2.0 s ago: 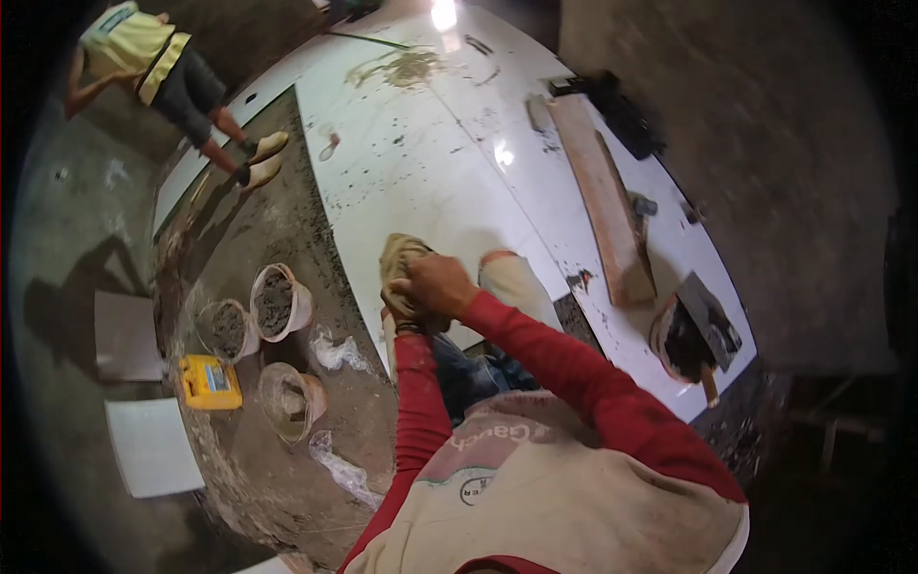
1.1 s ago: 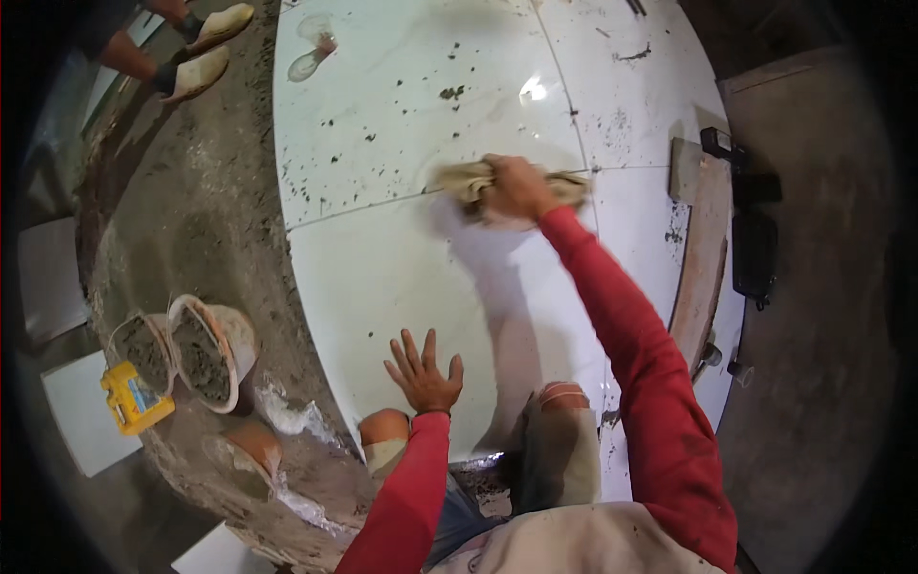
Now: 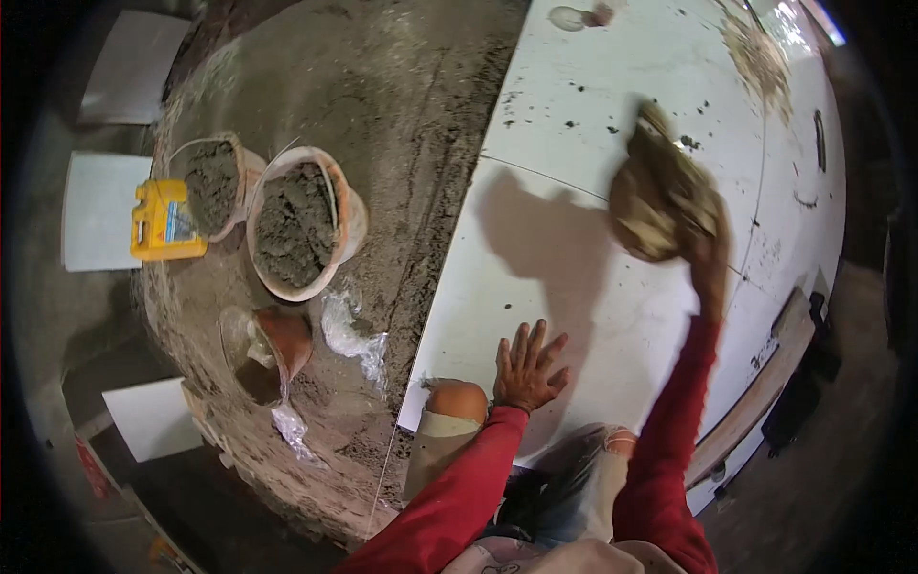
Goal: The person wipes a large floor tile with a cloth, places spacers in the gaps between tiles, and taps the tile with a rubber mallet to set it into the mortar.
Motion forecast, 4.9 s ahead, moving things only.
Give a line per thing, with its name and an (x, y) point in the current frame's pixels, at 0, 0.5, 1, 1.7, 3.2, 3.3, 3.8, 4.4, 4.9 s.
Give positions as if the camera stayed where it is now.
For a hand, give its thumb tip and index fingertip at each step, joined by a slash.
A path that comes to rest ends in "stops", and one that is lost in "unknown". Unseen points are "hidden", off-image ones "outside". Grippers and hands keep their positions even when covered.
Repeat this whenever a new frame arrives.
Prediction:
beige cloth rag: (660, 194) (559, 169) (519, 206) (673, 410) (721, 399) stops
small red tile spacer: hidden hidden hidden hidden hidden hidden hidden (653, 98) (593, 327)
left hand: (565, 369)/(562, 335) (560, 372)/(549, 334) (577, 373)/(578, 338) (694, 389)/(680, 405) (596, 216)/(561, 173) (592, 218)/(555, 176) (596, 212)/(558, 175) (590, 211)/(554, 174) (575, 231)/(560, 203)
right hand: (690, 221)/(699, 191) (522, 172)/(549, 151) (496, 216)/(501, 189) (694, 404)/(679, 394) (610, 18)/(620, 11) (606, 12)/(615, 6) (631, 29)/(638, 21) (674, 87)/(668, 96) (616, 324)/(618, 327)

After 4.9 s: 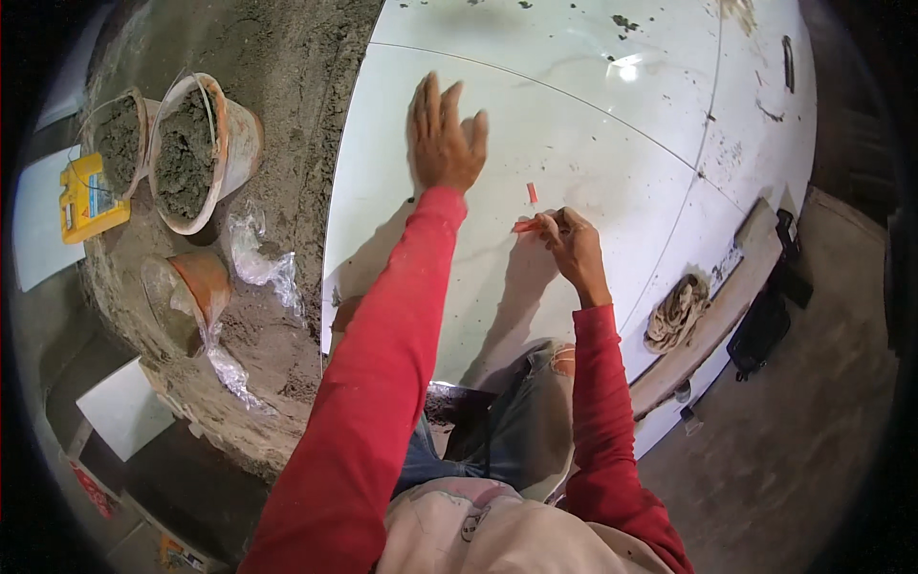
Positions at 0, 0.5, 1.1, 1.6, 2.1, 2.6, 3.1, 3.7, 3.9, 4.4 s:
small red tile spacer: hidden hidden (454, 94) (418, 65) (392, 45) stops
small red tile spacer: (532, 192) (532, 192) (532, 192) (532, 192) (532, 192) (532, 192) (532, 192) (630, 169) (694, 173) (682, 158)
small red tile spacer: (531, 225) (526, 231) (544, 246) stops
left hand: (480, 114)/(459, 83) (453, 153)/(424, 116) (448, 159)/(418, 123) (458, 158)/(425, 119) (460, 153)/(428, 114) (453, 163)/(423, 129) (451, 154)/(426, 118) stops
right hand: (542, 220)/(545, 224) (537, 234)/(535, 226) (482, 99)/(480, 94) (406, 49)/(417, 51) (514, 159)/(538, 138) (527, 239)/(536, 223) (571, 239)/(577, 229) (622, 182)/(627, 170) (696, 176)/(697, 171) (683, 170)/(681, 159)

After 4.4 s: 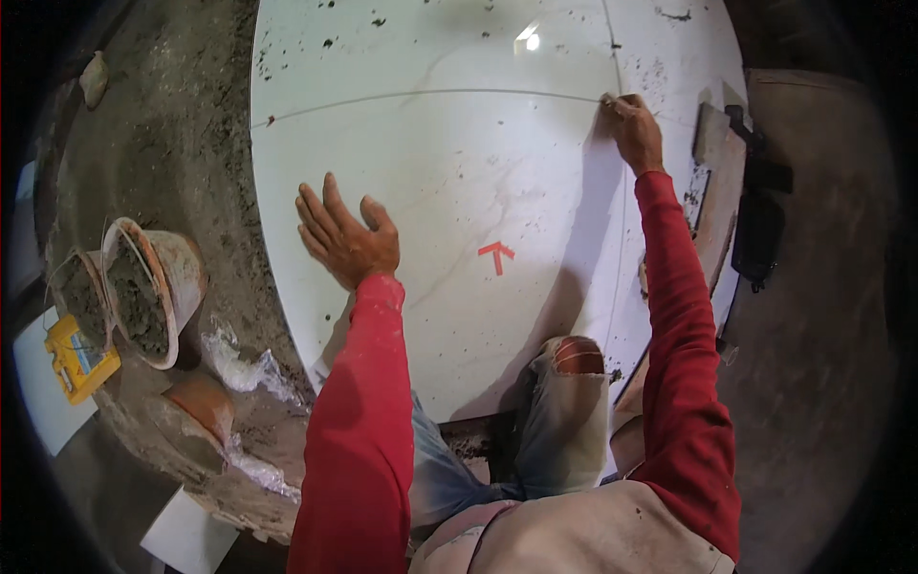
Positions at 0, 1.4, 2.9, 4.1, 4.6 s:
small red tile spacer: (506, 251) (618, 132) (622, 131) (646, 135) (657, 135)
right hand: (610, 112)/(603, 102) (624, 132)/(620, 136) (620, 129)/(621, 132) (617, 137)/(617, 143) (611, 133)/(613, 139)

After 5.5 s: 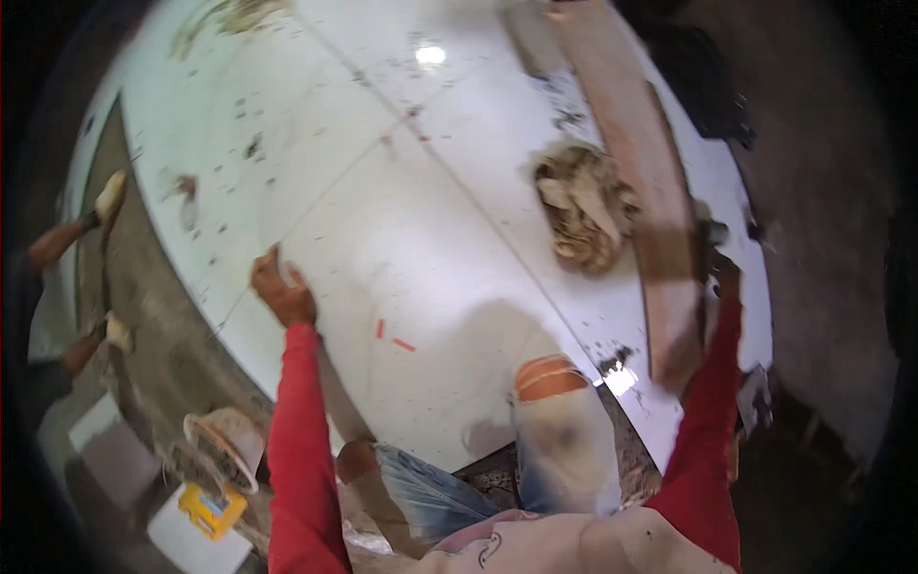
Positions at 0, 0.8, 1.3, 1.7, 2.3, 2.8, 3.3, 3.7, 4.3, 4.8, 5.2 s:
rubber mallet with wooden handle: (713, 251) (716, 181) (524, 134) (518, 130) (538, 140) (695, 352) (664, 413) (656, 414) (662, 448) (543, 461) (496, 432)
small red tile spacer: (380, 329) (380, 329) (380, 329) (380, 329) (380, 329) (376, 330) (368, 323) (554, 342) (612, 349) stops
left hand: (286, 269)/(271, 249) (354, 223)/(341, 201) (405, 142)/(405, 142) (394, 143)/(396, 146) (394, 142)/(396, 144) (378, 332)/(367, 325) (364, 314)/(358, 316) (547, 335)/(554, 332) (550, 350)/(556, 320) (397, 453)/(371, 449) (384, 453)/(356, 459)
right hand: (723, 251)/(722, 247) (763, 144)/(739, 148) (551, 88)/(536, 101) (545, 84)/(531, 102) (558, 95)/(550, 107) (684, 330)/(680, 322) (649, 401)/(653, 388) (653, 382)/(652, 389) (648, 423)/(649, 416) (541, 439)/(546, 425) (512, 385)/(512, 377)

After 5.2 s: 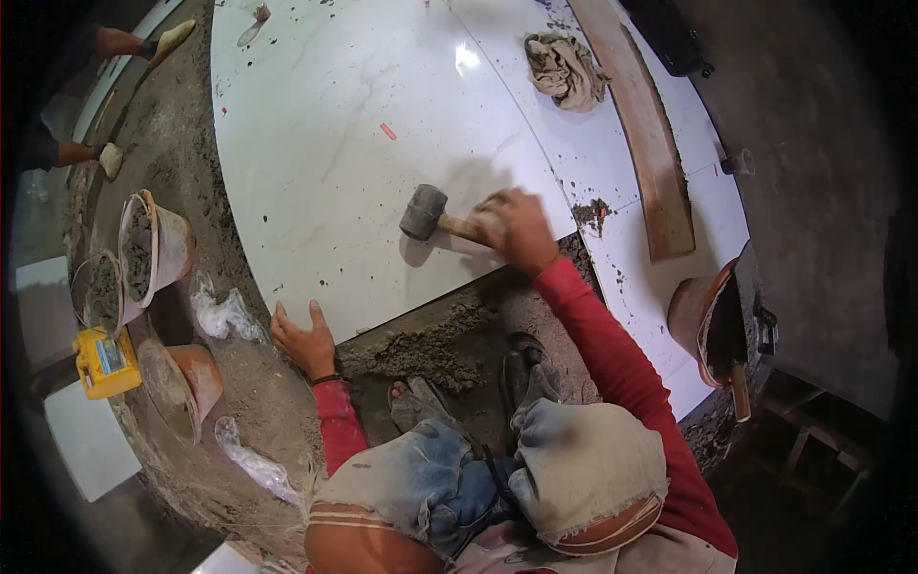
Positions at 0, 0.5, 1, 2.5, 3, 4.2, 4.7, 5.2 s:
rubber mallet with wooden handle: (462, 228) (471, 233) (471, 233) (197, 313) (260, 108) (376, 31) (437, 18) (377, 91)
small red tile spacer: (601, 210) (562, 181) (559, 199) hidden hidden hidden hidden hidden
left hand: (314, 304)/(279, 302) (297, 302)/(263, 312) (279, 298)/(262, 320) (412, 311)/(362, 275) (396, 227)/(365, 192) (261, 226)/(248, 230) (257, 217)/(241, 221) (261, 141)/(239, 137)
right hand: (489, 219)/(490, 207) (562, 184)/(569, 183) (564, 203)/(568, 203) (210, 271)/(200, 292) (320, 97)/(345, 102) (408, 77)/(415, 86) (433, 68)/(444, 77) (410, 123)/(416, 135)

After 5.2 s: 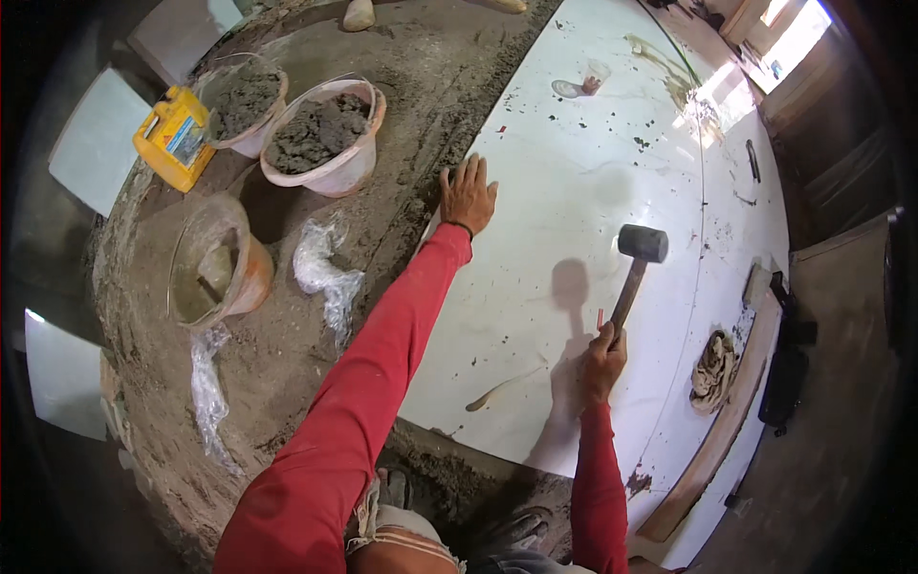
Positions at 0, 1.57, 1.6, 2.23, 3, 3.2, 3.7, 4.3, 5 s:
rubber mallet with wooden handle: (630, 290) (629, 272) (635, 259) (660, 265) (656, 274) (715, 254) (668, 283) (699, 293) (707, 290)
left hand: (495, 186)/(483, 160) (559, 318)/(549, 268) (552, 316)/(542, 267) (544, 313)/(550, 273) (564, 307)/(579, 273) unknown
right hand: (614, 322)/(604, 330) (624, 305)/(631, 310) (630, 296)/(634, 302) (634, 300)/(641, 299) (646, 300)/(651, 308) (676, 284)/(671, 291) (656, 307)/(662, 312) (671, 318)/(672, 327) (671, 319)/(675, 327)

